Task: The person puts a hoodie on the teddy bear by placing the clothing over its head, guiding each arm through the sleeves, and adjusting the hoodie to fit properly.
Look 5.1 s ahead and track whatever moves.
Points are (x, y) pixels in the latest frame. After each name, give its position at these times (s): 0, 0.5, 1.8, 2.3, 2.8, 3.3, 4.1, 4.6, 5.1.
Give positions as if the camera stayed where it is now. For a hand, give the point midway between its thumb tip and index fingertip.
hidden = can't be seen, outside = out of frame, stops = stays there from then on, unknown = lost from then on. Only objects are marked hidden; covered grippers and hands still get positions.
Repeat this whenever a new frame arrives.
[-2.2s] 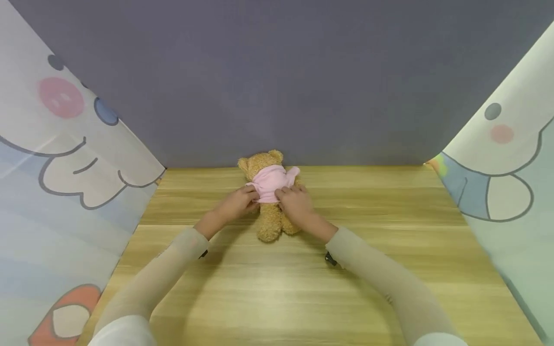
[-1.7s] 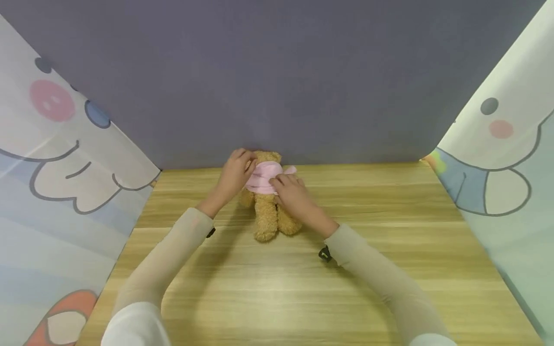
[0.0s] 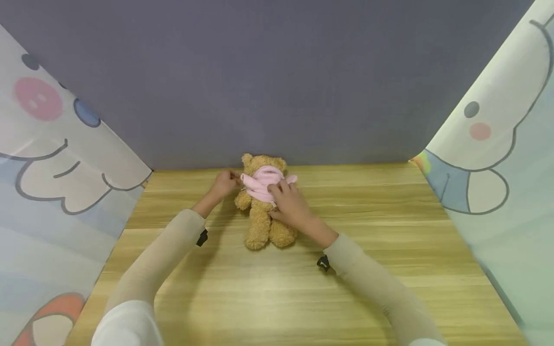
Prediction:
tan teddy bear: hidden (264, 198) (282, 196) (285, 196) (286, 194) (290, 203) (286, 201) (290, 197) (289, 197)
small pink hoodie: hidden (265, 176) (279, 177) (282, 180) (281, 176) (289, 194) (290, 188) (292, 181) (292, 183)

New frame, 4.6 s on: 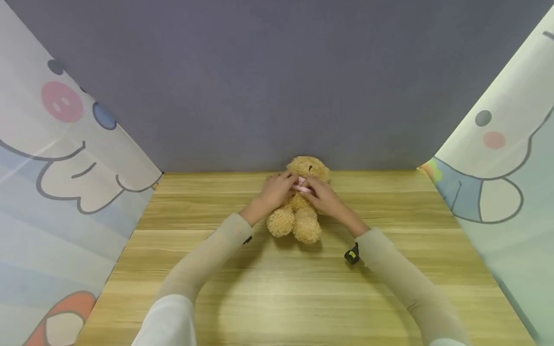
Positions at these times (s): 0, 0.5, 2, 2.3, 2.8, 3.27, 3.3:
right hand: (302, 192) (301, 185) (311, 179) (308, 178) stops

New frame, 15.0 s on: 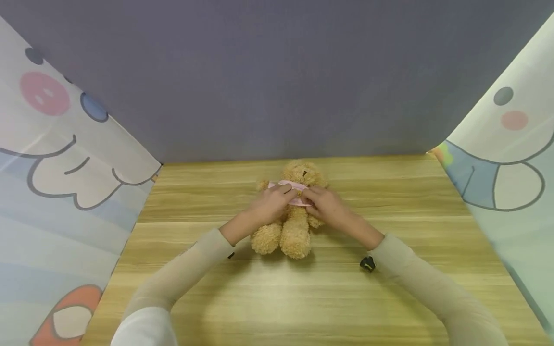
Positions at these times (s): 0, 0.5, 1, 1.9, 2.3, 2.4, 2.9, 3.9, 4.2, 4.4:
tan teddy bear: (293, 209) (277, 204) (277, 202) (287, 203) (291, 206) (290, 205) (288, 203) (281, 203) (281, 203) hidden
small pink hoodie: (297, 193) (283, 189) (291, 179) (289, 177) (291, 184) (290, 183) (294, 181) (281, 191) (281, 191) hidden
left hand: (289, 199) (266, 201) (285, 184) (289, 194) (294, 200) (294, 200) (291, 194) (273, 168) (274, 168) unknown
right hand: (305, 206) (297, 202) (291, 189) (298, 180) (301, 175) (300, 175) (307, 186) (310, 200) (315, 183) unknown

